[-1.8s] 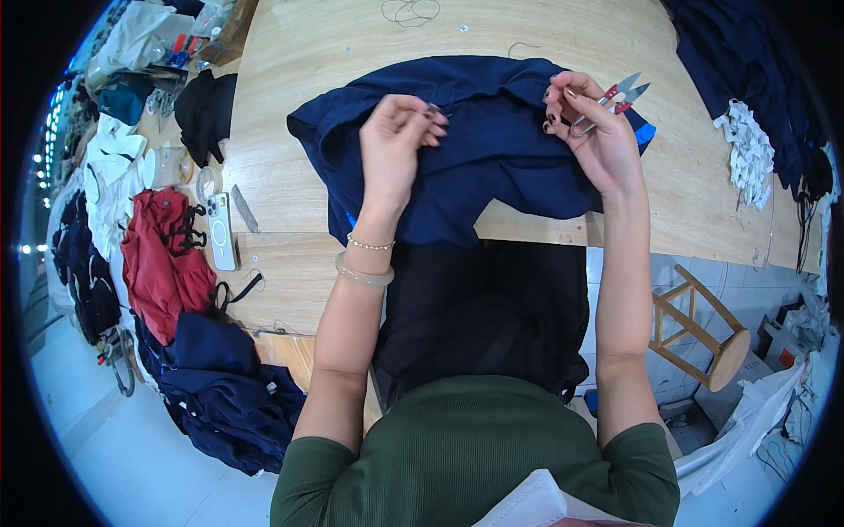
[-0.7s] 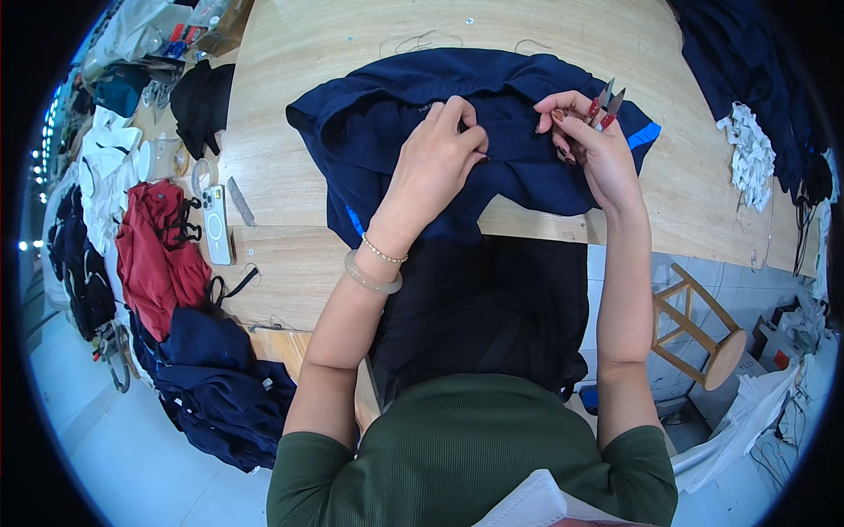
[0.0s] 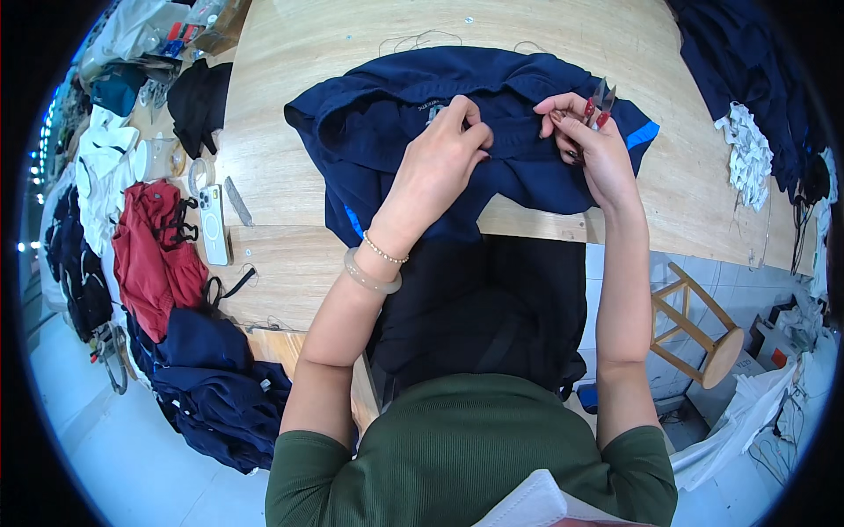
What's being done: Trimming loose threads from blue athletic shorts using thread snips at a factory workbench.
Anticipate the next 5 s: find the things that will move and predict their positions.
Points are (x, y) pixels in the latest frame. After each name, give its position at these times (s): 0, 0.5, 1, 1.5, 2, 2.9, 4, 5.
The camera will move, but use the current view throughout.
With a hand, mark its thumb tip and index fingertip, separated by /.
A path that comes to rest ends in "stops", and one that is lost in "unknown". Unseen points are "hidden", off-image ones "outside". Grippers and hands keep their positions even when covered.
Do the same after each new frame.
red-handled thread snips: (596, 112) (548, 125) (531, 125) (530, 125) (524, 121) (545, 121) (562, 114) (558, 113)
left hand: (486, 152)/(483, 140) (472, 128)/(471, 125) (473, 120)/(473, 119) (473, 118)/(472, 118) (470, 115)/(470, 116) (430, 75)/(438, 74) (472, 99)/(469, 92) (481, 121)/(477, 115)
right hand: (557, 112)/(539, 111) (541, 130)/(551, 120) (530, 133)/(539, 122) (527, 132)/(538, 121) (525, 128)/(536, 116) (540, 129)/(550, 119) (550, 121)/(559, 111) (545, 120)/(557, 112)

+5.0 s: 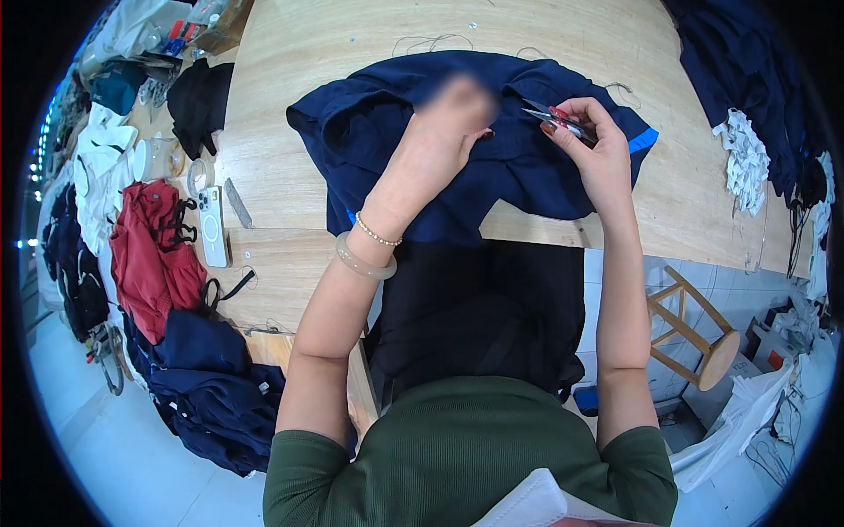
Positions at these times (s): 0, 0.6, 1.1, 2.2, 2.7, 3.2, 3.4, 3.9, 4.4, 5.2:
red-handled thread snips: (558, 119) (541, 121) (532, 116) (524, 112) (525, 112) (547, 103) (543, 104) (531, 116) (521, 117) (542, 115)
left hand: (482, 126)/(478, 120) (476, 113)/(477, 115) (479, 98)/(476, 99) (479, 96)/(475, 100) unknown
right hand: (545, 126)/(557, 118) (535, 129)/(547, 116) (528, 121)/(537, 112) (525, 117)/(532, 108) (522, 117)/(529, 107) (545, 112)/(554, 102) (542, 115)/(551, 103) (531, 124)/(538, 113) (520, 123)/(528, 113) (541, 123)/(548, 112)

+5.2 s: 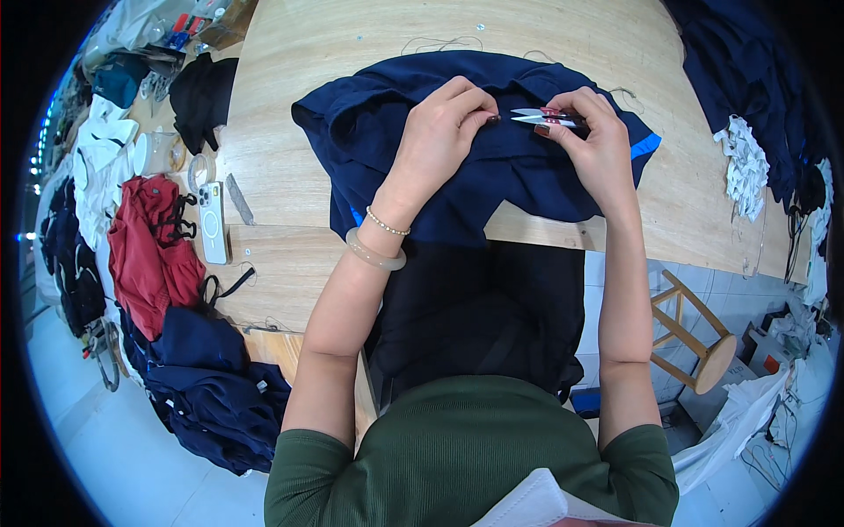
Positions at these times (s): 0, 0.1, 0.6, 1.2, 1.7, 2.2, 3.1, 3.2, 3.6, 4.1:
red-handled thread snips: (549, 119) (550, 122) (547, 127) (542, 128) (537, 122) (535, 123) (527, 125) stops
left hand: (488, 116)/(488, 108) (486, 110)/(488, 107) (491, 115)/(486, 110) (483, 111)/(485, 109) (483, 106)/(484, 106) (474, 105)/(473, 104) (465, 106)/(467, 109) stops
right hand: (548, 126)/(555, 116) (551, 129)/(556, 118) (546, 131)/(554, 122) (542, 133)/(550, 124) (537, 129)/(545, 122) (534, 127)/(543, 120) (526, 131)/(534, 121) (526, 129)/(536, 120) (519, 126)/(527, 114) (522, 131)/(528, 119)

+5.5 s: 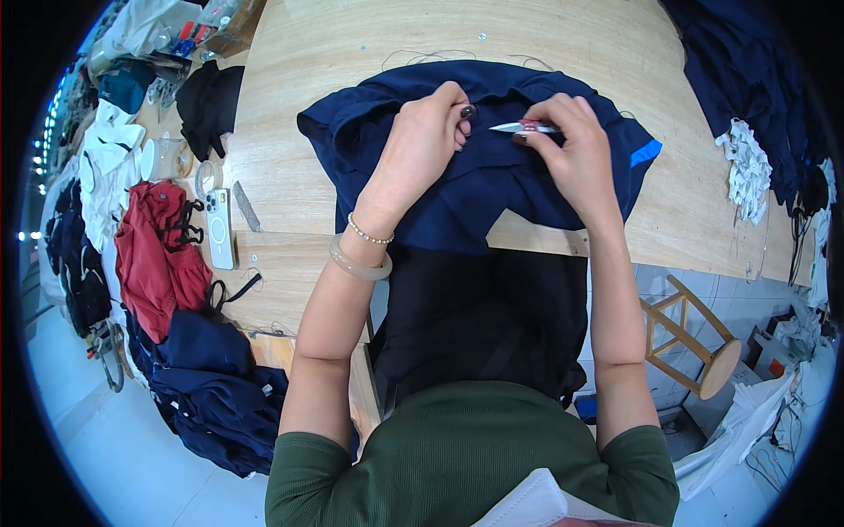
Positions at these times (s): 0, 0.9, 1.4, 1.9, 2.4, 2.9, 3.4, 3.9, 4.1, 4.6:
navy blue athletic shorts: (471, 152) (470, 151) (471, 151) (473, 150) (470, 147) (468, 149) (475, 156) (486, 188) (474, 171) (470, 70)
red-handled thread snips: (525, 128) (532, 131) (527, 128) (521, 125) (572, 104) (599, 115) (661, 128) (739, 157) (694, 126) hidden
left hand: (461, 110)/(465, 114) (473, 114)/(483, 109) (470, 117)/(475, 116) (468, 117)/(476, 116) (488, 182)/(515, 172) (369, 135)/(370, 140) (314, 148)/(329, 130) (229, 162)/(240, 153) (251, 138)/(265, 132) (103, 121)/(116, 71)
right hand: (525, 134)/(535, 126) (531, 136)/(539, 126) (526, 134)/(534, 123) (521, 131)/(531, 119) (564, 114)/(578, 99) (572, 125)/(590, 106) (643, 112)/(638, 105) (729, 152)/(724, 139) (684, 122)/(680, 113) (798, 112)/(780, 71)

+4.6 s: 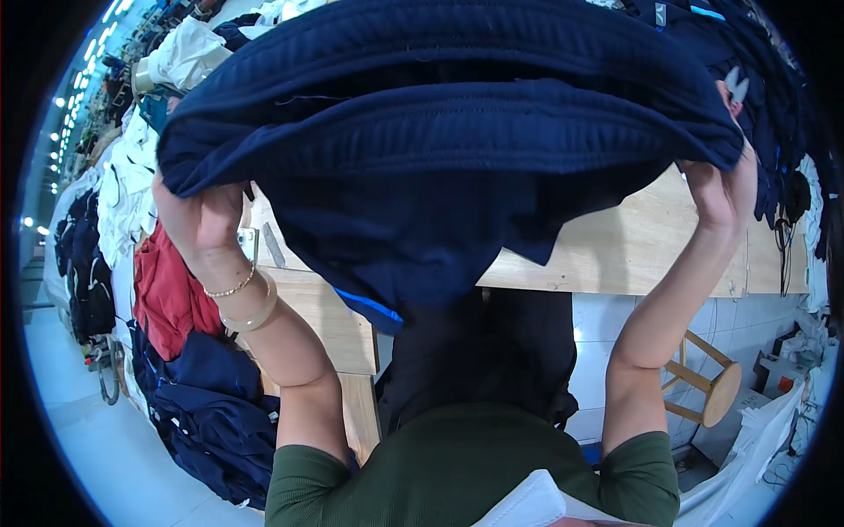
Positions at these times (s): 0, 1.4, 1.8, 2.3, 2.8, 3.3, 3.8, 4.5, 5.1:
navy blue athletic shorts: (442, 152) (460, 209) (457, 209) stops
red-handled thread snips: (733, 100) (521, 148) (489, 179) (515, 184) (496, 186) (518, 174) (497, 178) (474, 181) (508, 158)
left hand: (172, 142)/(193, 104) (464, 189)/(464, 156) (464, 185)/(466, 158) (462, 183)/(465, 160) (460, 182)/(464, 159) (439, 182)/(437, 168) (450, 189)/(448, 189) (448, 182)/(447, 183) (366, 144)/(369, 132)
right hand: (723, 115)/(703, 86) (498, 157)/(490, 157) (482, 181)/(485, 174) (514, 190)/(525, 184) (500, 191)/(508, 185) (514, 179)/(522, 176) (501, 182)/(507, 171) (483, 177)/(484, 173) (511, 164)/(515, 151)

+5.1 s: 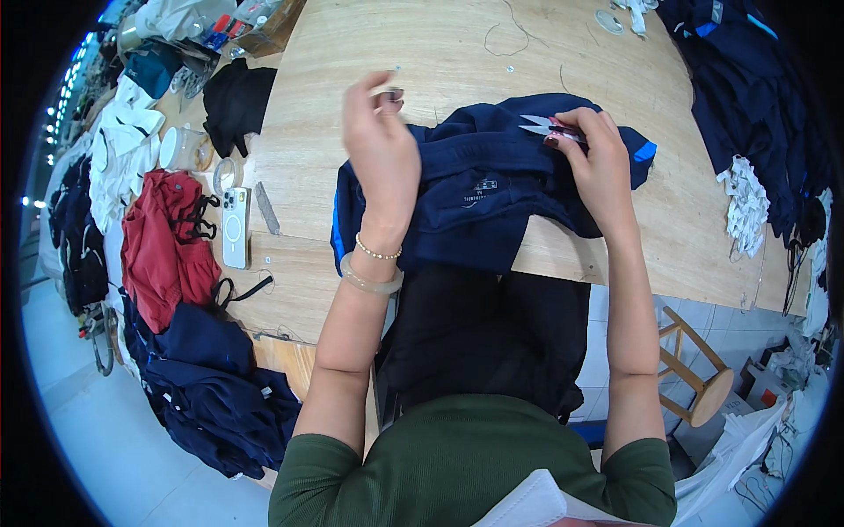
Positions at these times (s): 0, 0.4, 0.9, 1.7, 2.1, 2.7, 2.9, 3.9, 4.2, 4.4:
red-handled thread snips: (554, 129) (559, 129) (534, 141) (533, 154) (530, 155) (543, 145) (547, 134) (510, 137) (589, 123) (583, 129)
left hand: (391, 93)/(395, 79) (483, 136)/(490, 129) (475, 128)/(486, 121) (444, 142)/(446, 122) (482, 146)/(491, 134) (484, 152)/(492, 135) (483, 153)/(487, 139) (473, 139)/(472, 129) (271, 131)/(276, 122) (397, 163)/(381, 138)
right hand: (556, 136)/(563, 123) (559, 134)/(561, 124) (507, 165)/(509, 130) (524, 160)/(522, 151) (522, 161)/(522, 151) (526, 158)/(532, 144) (532, 145)/(542, 136) (514, 145)/(521, 131) (586, 126)/(583, 118) (578, 134)/(577, 126)

